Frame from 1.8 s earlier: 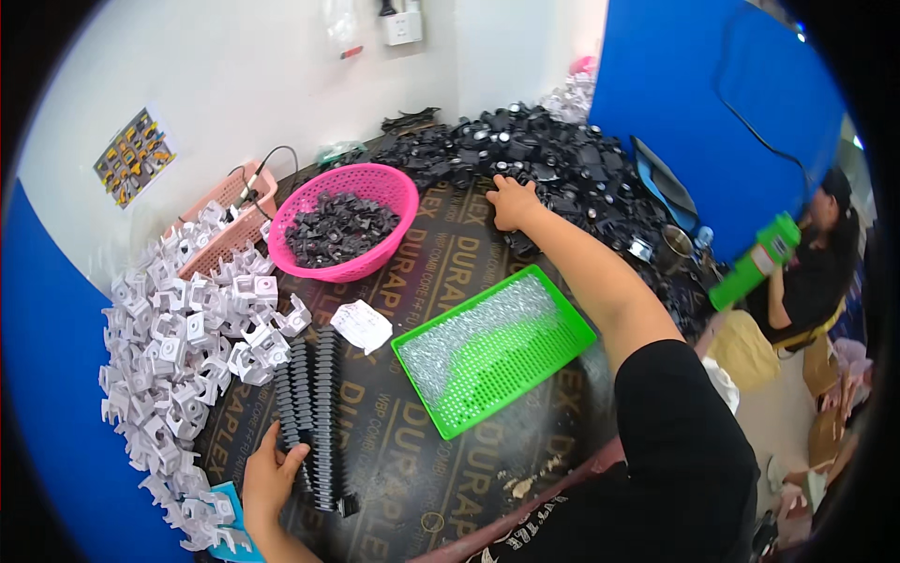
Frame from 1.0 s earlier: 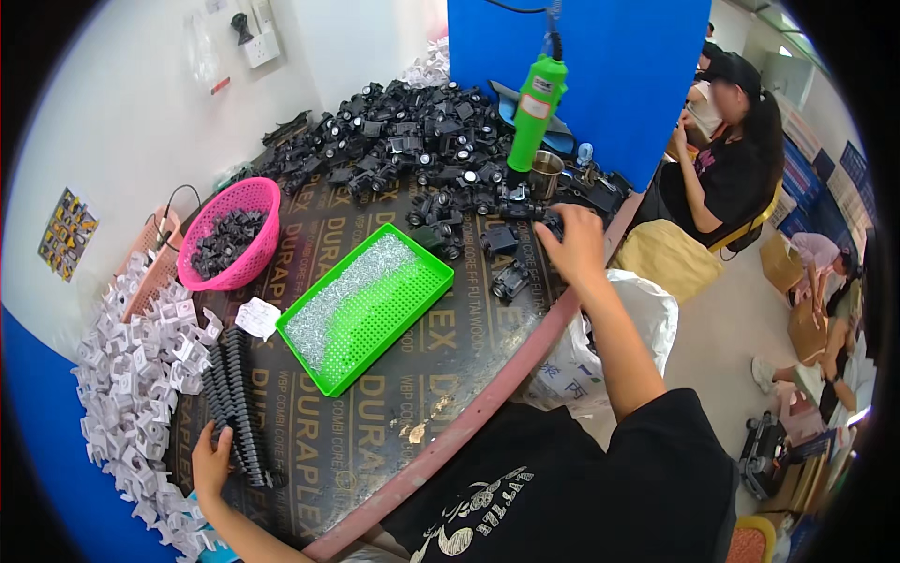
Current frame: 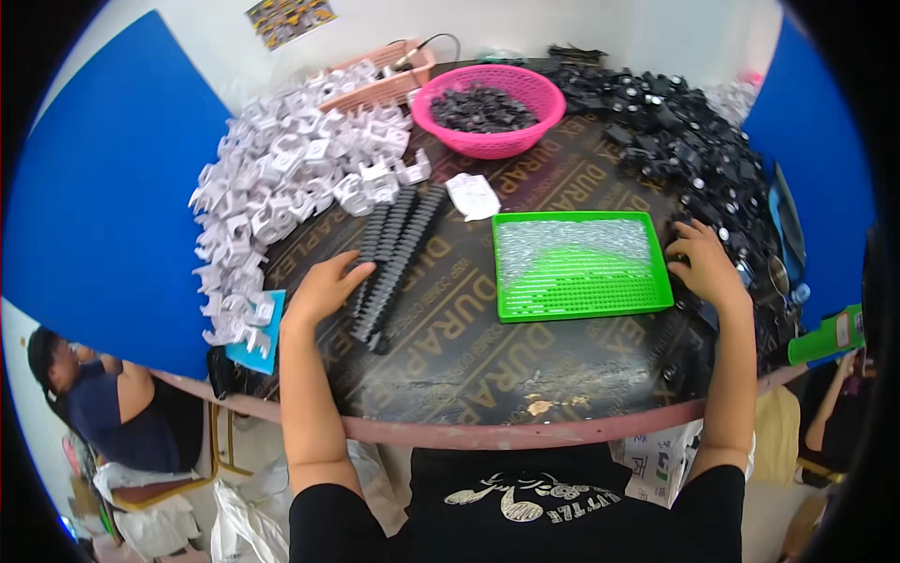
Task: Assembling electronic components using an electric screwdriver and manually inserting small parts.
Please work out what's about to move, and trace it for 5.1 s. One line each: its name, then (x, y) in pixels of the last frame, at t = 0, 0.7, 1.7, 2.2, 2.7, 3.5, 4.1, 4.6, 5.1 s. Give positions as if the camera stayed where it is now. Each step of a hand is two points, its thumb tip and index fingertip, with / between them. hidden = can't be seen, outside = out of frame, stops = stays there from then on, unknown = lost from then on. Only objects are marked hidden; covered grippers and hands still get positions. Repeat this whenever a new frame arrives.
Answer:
white plastic housing: hidden hidden (328, 239) (324, 314) (324, 314) (324, 314) (333, 315) (374, 248) (454, 241)
white plastic housing: hidden hidden hidden (333, 233) (345, 285) stops
black square frame insert: (380, 343) (380, 343) (380, 343) (380, 343) (380, 343) (380, 343) (430, 345) (442, 310) (514, 219)
handful of small black parts: hidden hidden hidden (486, 109) (505, 110) (446, 278) stops
left hand: (373, 268)/(357, 255) (383, 286)/(387, 255) (336, 260)/(325, 231) (332, 245)/(333, 230) (264, 238)/(269, 228) (318, 254)/(330, 241) (325, 312)/(330, 290) (360, 257)/(381, 230) (456, 278)/(441, 220)
right hand: (670, 265)/(669, 253) (443, 361)/(434, 339) (465, 323)/(456, 298) (470, 124)/(487, 97) (493, 119)/(496, 108) (431, 302)/(442, 285) (446, 356)/(442, 344) (451, 325)/(442, 299) (519, 243)/(520, 219)

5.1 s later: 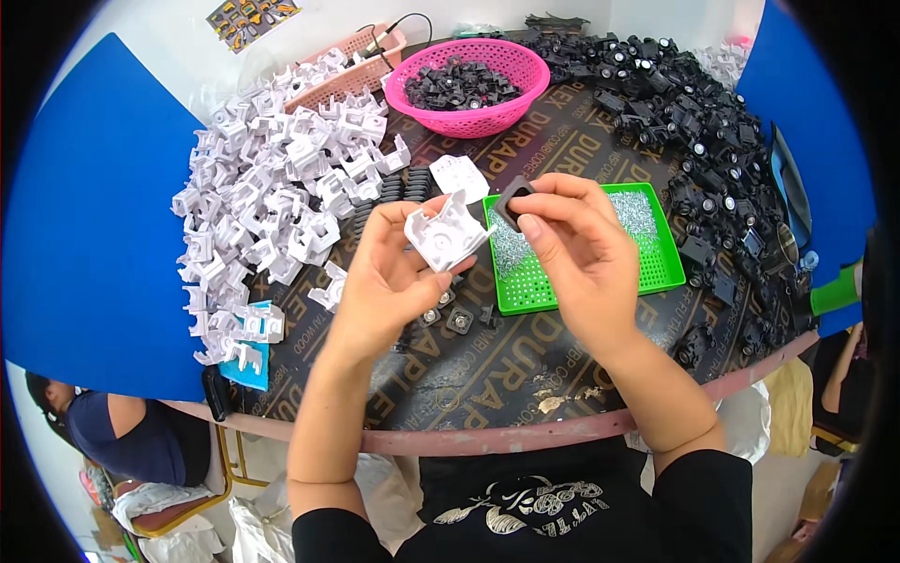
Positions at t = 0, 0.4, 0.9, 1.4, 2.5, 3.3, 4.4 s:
white plastic housing: (446, 234) (469, 264) (480, 277) (470, 277) (462, 290) (354, 220) (434, 270)
black square frame insert: (515, 203) (515, 230) (502, 253) (516, 254) (486, 273) (335, 224) (411, 268)
small black part with metal disc: hidden hidden hidden hidden hidden (464, 311) (463, 260)
left hand: (451, 275)/(429, 209) (443, 275)/(448, 227) (454, 283)/(462, 236) (426, 264)/(453, 226) (499, 319)/(461, 242) (346, 228)/(341, 190) (460, 296)/(417, 226)
right hand: (521, 229)/(520, 202) (518, 230)/(517, 201) (507, 255)/(491, 225) (510, 252)/(504, 222) (490, 278)/(510, 265) (472, 326)/(464, 310) (482, 293)/(465, 262)

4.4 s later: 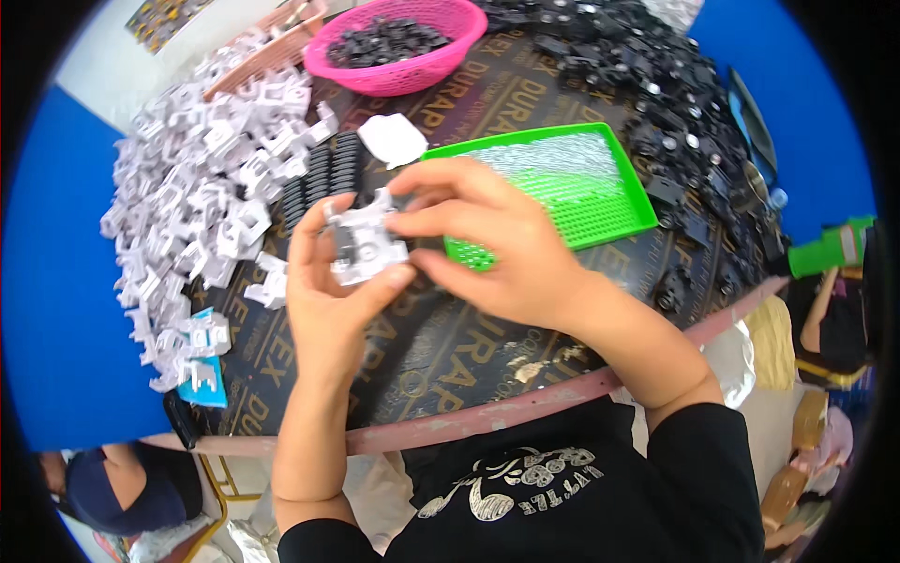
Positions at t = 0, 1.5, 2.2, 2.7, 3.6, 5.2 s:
white plastic housing: (367, 242) (484, 261) (492, 257) (486, 266) (478, 255) (687, 264)
black square frame insert: (343, 245) (485, 263) (479, 258) (491, 262) hidden hidden
small black part with metal disc: (399, 225) hidden (515, 247) hidden hidden hidden
black toy car chassis: hidden (542, 257) (548, 208) (530, 247) (502, 242) (713, 267)
left hand: (403, 268)/(344, 196) (538, 297)/(502, 211) (535, 290)/(484, 197) (543, 306)/(492, 199) (535, 289)/(480, 181) (173, 231)/(149, 210)
right hand: (427, 261)/(401, 226) (563, 286)/(560, 209) (560, 277)/(539, 207) (562, 305)/(529, 243) (526, 279)/(518, 232) (487, 316)/(456, 297)

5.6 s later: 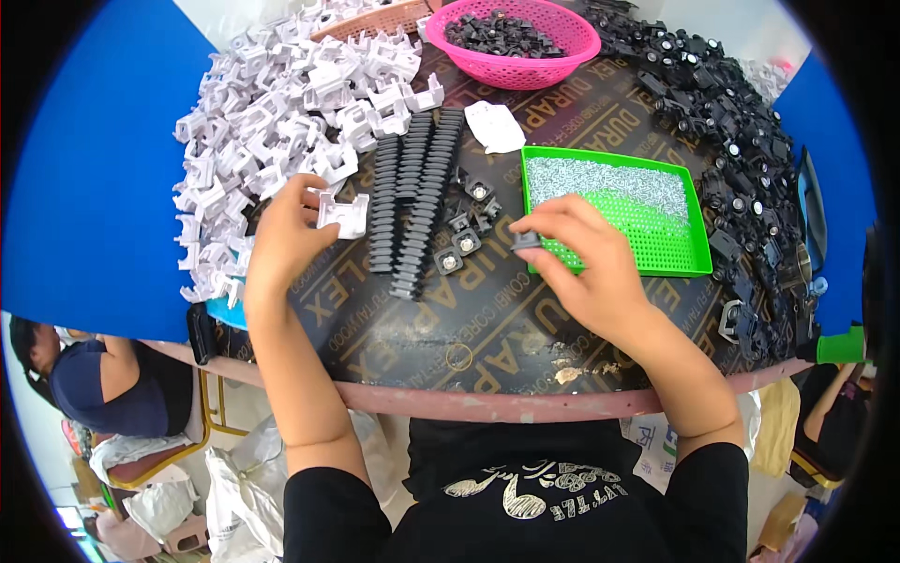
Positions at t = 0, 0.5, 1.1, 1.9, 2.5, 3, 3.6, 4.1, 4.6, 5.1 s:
white plastic housing: (343, 215) (505, 256) (513, 280) (300, 159) (355, 164) (367, 164) (488, 244) (499, 259) (507, 279) (523, 253)
small black part with metal disc: (526, 241) (543, 245) (551, 257) (447, 195) (375, 159) (383, 161) (449, 205) (507, 247) (526, 252) (545, 257)
black square frame insert: hidden hidden hidden hidden (409, 296) (409, 284) (526, 223) (548, 243) (518, 274) (502, 247)
left hand: (337, 229)/(328, 195) (519, 238)/(499, 186) (538, 311)/(522, 217) (319, 151)/(292, 124) (398, 179)/(350, 124) (408, 183)/(361, 126) (517, 278)/(498, 187) (514, 291)/(518, 199) (519, 296)/(537, 216) (544, 301)/(521, 212)
right hand: (530, 264)/(521, 236) (537, 244)/(556, 236) (548, 259)/(569, 245) (457, 278)/(454, 249) (422, 308)/(417, 296) (420, 313)/(416, 299) (536, 228)/(532, 204) (557, 236)/(550, 223) (518, 269)/(526, 245) (721, 262)/(737, 233)

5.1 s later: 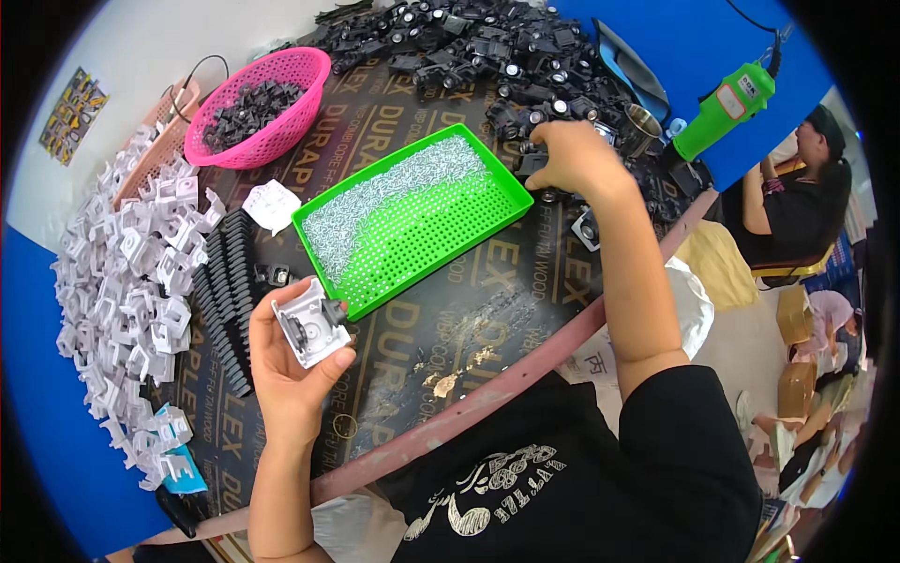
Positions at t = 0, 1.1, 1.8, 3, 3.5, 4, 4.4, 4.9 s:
white plastic housing: (585, 229) (585, 229) (585, 229) (556, 218) (537, 243) (530, 253) (530, 253) hidden
white plastic housing: (312, 324) (298, 361) (433, 365) (518, 265) (518, 290) (508, 299) (508, 299) hidden
white plastic housing: hidden hidden hidden hidden hidden (154, 345) (149, 317) (321, 298)
black toy car chassis: (604, 226) (604, 226) (604, 226) (570, 220) (547, 252) (536, 257) stops
black square frame insert: (294, 331) (305, 359) hidden hidden hidden hidden hidden hidden
black toy car chassis: (534, 162) (307, 327) (499, 353) (538, 270) (525, 286) (517, 268) stops
small black part with metal disc: hidden hidden hidden hidden hidden (273, 337) (298, 316) (347, 261)
left hand: (355, 352)/(297, 287) (340, 352)/(277, 300) (483, 370)/(432, 367) (496, 296)/(505, 241) (479, 300)/(498, 234) (162, 349)/(136, 330) (175, 326)/(132, 305) (291, 284)/(316, 242)
right hand: (540, 180)/(542, 142) (337, 358)/(332, 304) (481, 401)/(477, 337) (574, 229)/(590, 221) (555, 256)/(571, 237) (300, 368)/(286, 359) (313, 336)/(286, 317) (377, 272)/(338, 230)

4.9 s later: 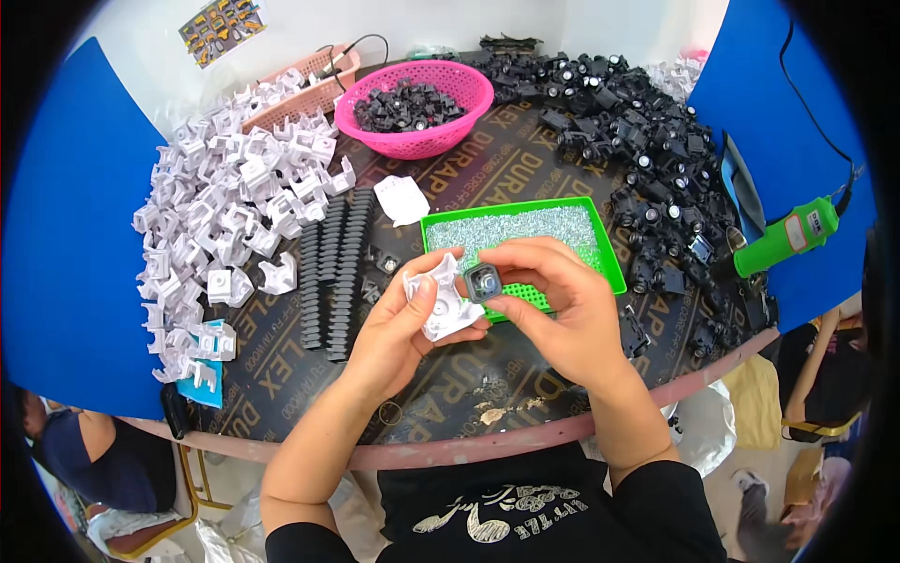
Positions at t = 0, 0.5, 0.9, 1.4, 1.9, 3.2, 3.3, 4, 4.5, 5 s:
white plastic housing: (443, 300) (434, 319) (433, 319) (481, 347) (236, 253) (428, 333) (430, 334) (447, 319) (480, 343) (462, 336)
small black part with metal disc: (484, 281) (458, 308) (460, 305) (491, 344) (244, 241) hidden hidden (471, 314) (500, 341) (481, 327)
black square frame insert: hidden hidden hidden hidden (344, 346) (447, 316) (447, 317) (430, 322) (463, 343) (447, 334)
black toy car chassis: hidden hidden hidden hidden hidden hidden hidden (651, 279) (523, 258) (492, 311)
left hand: (427, 278)/(455, 253) (416, 288)/(447, 279) (420, 290)/(443, 280) (456, 313)/(488, 317) (257, 245)/(243, 226) (450, 349)/(422, 280) (449, 349)/(422, 281) (474, 356)/(447, 285) (495, 381)/(479, 307) (484, 368)/(464, 292)
right hand: (501, 300)/(491, 255) (482, 326)/(449, 293) (479, 323)/(463, 283) (519, 359)/(484, 327) (362, 374)/(345, 358) (450, 318)/(470, 314) (447, 321)/(466, 316) (643, 297)/(652, 274) (500, 305)/(506, 273) (502, 364)/(497, 356)

